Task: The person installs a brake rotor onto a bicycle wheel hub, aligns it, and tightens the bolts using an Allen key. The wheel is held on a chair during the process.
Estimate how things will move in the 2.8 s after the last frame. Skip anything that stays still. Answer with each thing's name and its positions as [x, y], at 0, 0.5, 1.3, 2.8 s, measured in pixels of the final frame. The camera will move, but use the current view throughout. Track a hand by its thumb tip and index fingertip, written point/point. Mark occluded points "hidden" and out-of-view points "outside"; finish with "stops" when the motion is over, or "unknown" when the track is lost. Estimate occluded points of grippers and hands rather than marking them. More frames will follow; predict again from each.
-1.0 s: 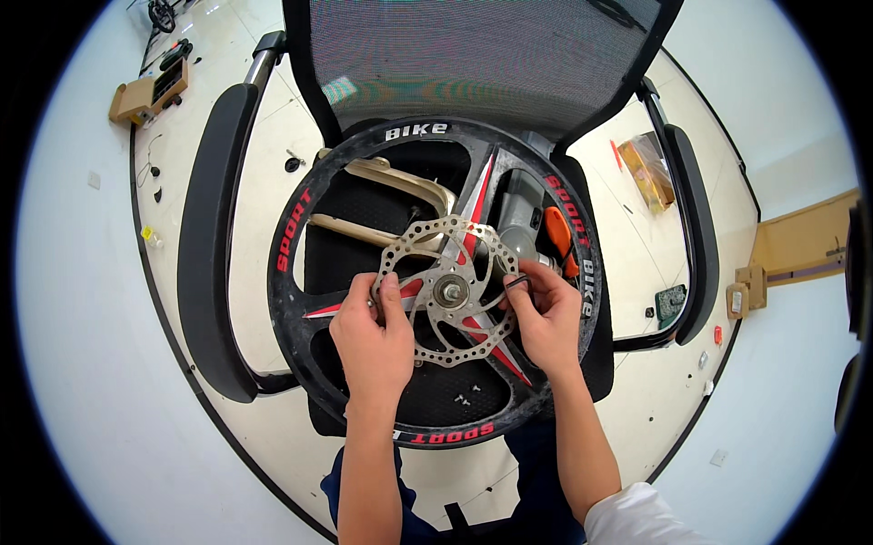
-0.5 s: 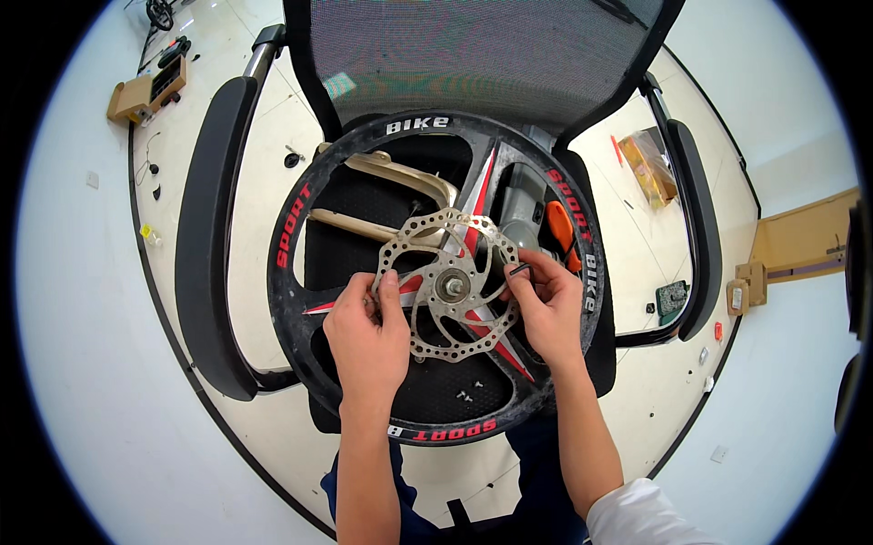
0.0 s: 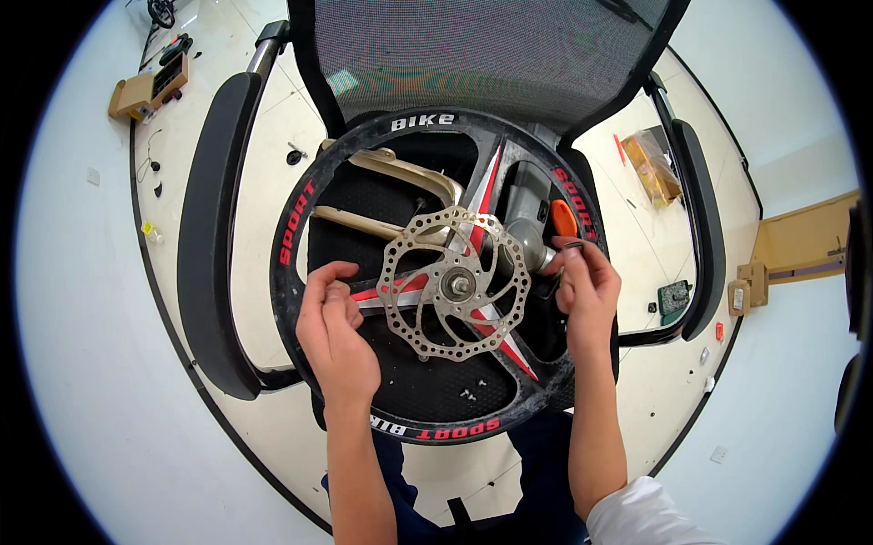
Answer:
black Allen key: [569, 244] [586, 256] [533, 288] [486, 301]
small silver bolt: hidden [383, 288] [443, 298] [439, 298]
left hand: [340, 280]/[354, 271] [392, 292]/[379, 272] [430, 307]/[437, 291] [432, 311]/[434, 287]
right hand: [564, 250]/[553, 243] [588, 243]/[572, 243] [547, 271]/[536, 262] [467, 305]/[472, 286]

